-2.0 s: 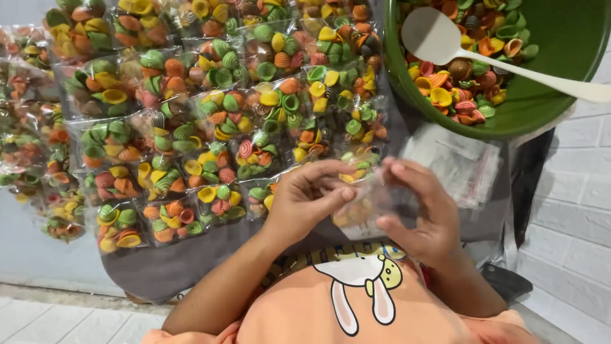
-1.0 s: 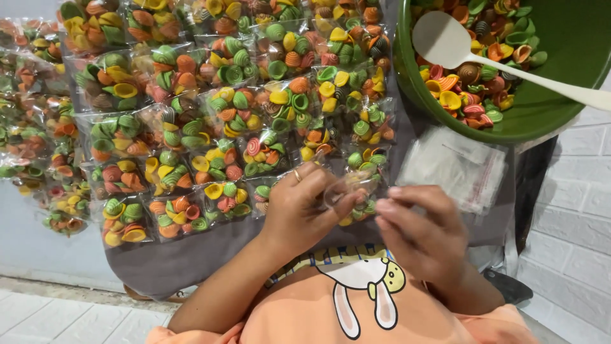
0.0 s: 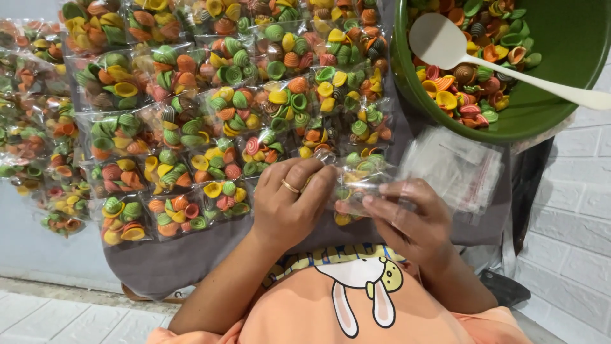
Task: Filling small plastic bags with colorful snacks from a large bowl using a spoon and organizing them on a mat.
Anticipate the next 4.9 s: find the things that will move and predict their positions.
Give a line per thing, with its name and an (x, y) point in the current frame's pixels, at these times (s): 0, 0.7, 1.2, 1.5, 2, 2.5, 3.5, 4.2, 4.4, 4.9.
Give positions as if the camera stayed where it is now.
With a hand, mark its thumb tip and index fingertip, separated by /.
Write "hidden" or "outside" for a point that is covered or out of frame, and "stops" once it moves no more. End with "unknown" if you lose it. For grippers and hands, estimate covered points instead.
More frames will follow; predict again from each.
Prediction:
white plastic spoon: (479, 61) (479, 61) (479, 61) (479, 61) (501, 52) outside (508, 41) (544, 33) (554, 35) (462, 66)
small clear plastic bag: (365, 191) (371, 181) (388, 193) (369, 178) (348, 149) (341, 146) (343, 148) (352, 146) (355, 146) (347, 156)
left hand: (335, 173)/(332, 170) (339, 173)/(339, 140) (371, 212)/(379, 157) (349, 179)/(372, 155) (322, 156)/(359, 144) (314, 156)/(359, 142) (314, 154)/(358, 142) (323, 146)/(363, 145) (324, 144)/(366, 145) (324, 141)/(372, 146)
right hand: (373, 204)/(368, 202) (375, 203)/(371, 184) (378, 230)/(366, 197) (402, 232)/(396, 184) (554, 64)/(574, 32) outside (552, 46)/(550, 32) (603, 36)/(604, 25) outside (542, 54)/(542, 56)

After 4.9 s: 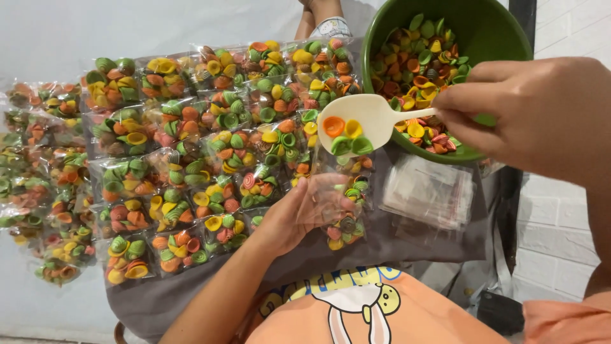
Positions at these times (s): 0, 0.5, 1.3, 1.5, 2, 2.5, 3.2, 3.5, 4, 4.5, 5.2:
white plastic spoon: (403, 115) (383, 108) (456, 84) (444, 98) (441, 103) (450, 110) (459, 104) (409, 112) (392, 124) (495, 86) (428, 90)
small clear plastic bag: (323, 189) (308, 186) (313, 179) (305, 177) (306, 178) (314, 177) (325, 185) (337, 193) (333, 195) (313, 178) (313, 173)
left hand: (302, 178)/(343, 180) (274, 170)/(332, 167) (312, 185)/(326, 173) (307, 188)/(318, 157) (321, 199)/(326, 161) (320, 202)/(321, 151) (331, 214)/(333, 164) (338, 229)/(348, 175) (335, 230)/(344, 173) (329, 211)/(325, 161) (327, 207)/(325, 159)
right hand: (451, 105)/(452, 106) (444, 118)/(429, 99) (497, 88)/(498, 88) (478, 95)/(480, 90) (473, 101)/(472, 92) (488, 111)/(486, 105) (499, 102)/(493, 99) (452, 114)/(447, 106) (441, 121)/(436, 117) (532, 97)/(532, 98) (457, 94)/(461, 85)

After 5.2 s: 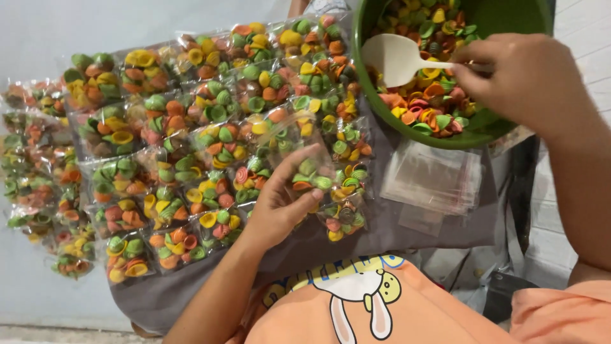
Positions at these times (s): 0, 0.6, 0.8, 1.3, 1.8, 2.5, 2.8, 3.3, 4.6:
white plastic spoon: (430, 65) (447, 77) (462, 68) (407, 81) (485, 46) (497, 49) (468, 49) (431, 50) (425, 83)
small clear plastic bag: (304, 162) (318, 158) (322, 160) (327, 163) (291, 155) (311, 155) (313, 168) (302, 163) (309, 161)
left hand: (320, 197)/(316, 147) (322, 193)/(318, 153) (323, 193)/(320, 153) (325, 196)/(324, 158) (314, 192)/(307, 151) (315, 187)/(311, 146) (303, 174)/(322, 164) (297, 170)/(310, 161) (308, 186)/(311, 146)
right hand: (462, 68)/(467, 57) (482, 81)/(484, 69) (499, 69)/(499, 64) (461, 77)/(458, 67) (534, 55)/(530, 39) (541, 51)/(534, 51) (503, 50)/(511, 61) (468, 50)/(475, 54) (317, 172)/(318, 165)

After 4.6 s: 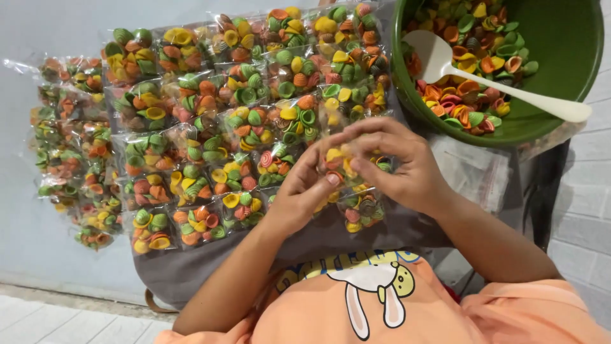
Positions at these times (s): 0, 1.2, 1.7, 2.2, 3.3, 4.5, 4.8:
white plastic spoon: (464, 75) (464, 75) (464, 75) (464, 75) (486, 60) (504, 83) (477, 77)
left hand: (335, 177)/(341, 137) (326, 160)/(322, 149) (320, 154)/(320, 143) (329, 163)/(321, 131) (330, 170)/(328, 144) (340, 171)/(339, 144) (338, 172)/(336, 146)
right hand: (347, 164)/(348, 157) (352, 169)/(348, 144) (359, 150)/(355, 148) (357, 149)/(353, 147) (536, 75)/(526, 61) (574, 84)/(553, 73) (556, 78)/(525, 71)

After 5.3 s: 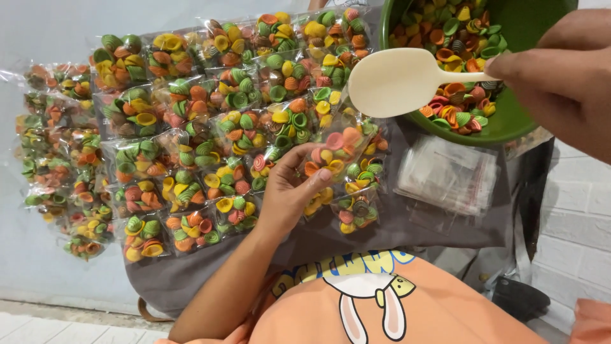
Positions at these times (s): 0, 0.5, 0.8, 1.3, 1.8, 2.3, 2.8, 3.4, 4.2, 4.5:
white plastic spoon: (453, 77) (537, 46) (482, 73) (443, 66) stops
small clear plastic bag: (336, 148) (325, 139) (322, 137) (351, 156) (354, 155) (349, 160) (352, 153) (352, 153) (351, 154) (354, 163)
left hand: (327, 176)/(324, 150) (326, 174)/(316, 132) (327, 170)/(315, 132) (353, 194)/(340, 151) (346, 167)/(345, 156) (341, 158)/(340, 148) (352, 167)/(348, 139) (351, 167)/(350, 142) (354, 172)/(347, 136) (347, 171)/(351, 145)
right hand: (522, 74)/(501, 70) (581, 72)/(572, 44) (518, 85)/(513, 73) (393, 187)/(390, 147) (377, 161)/(376, 156) (367, 155)/(365, 150) (375, 149)/(372, 143) (366, 158)/(365, 145) (361, 163)/(362, 151) (364, 164)/(363, 153)

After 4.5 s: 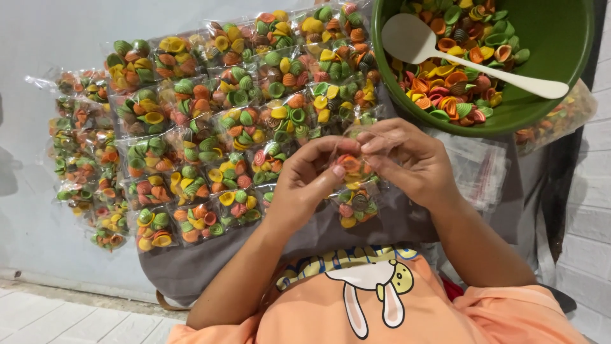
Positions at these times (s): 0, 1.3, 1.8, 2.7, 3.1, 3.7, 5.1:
small clear plastic bag: (355, 160) (375, 144) (359, 148) (358, 159) (350, 152) (332, 141) (204, 115)
left hand: (348, 168)/(351, 142) (376, 150)/(371, 120) (350, 153)/(348, 129) (364, 186)/(357, 133) (339, 179)/(335, 139) (346, 174)/(323, 132) (199, 144)/(166, 110)
right hand: (366, 160)/(365, 149) (397, 144)/(399, 134) (378, 144)/(378, 132) (397, 146)/(381, 159) (408, 130)/(397, 107) (349, 174)/(352, 147) (395, 188)/(393, 148)

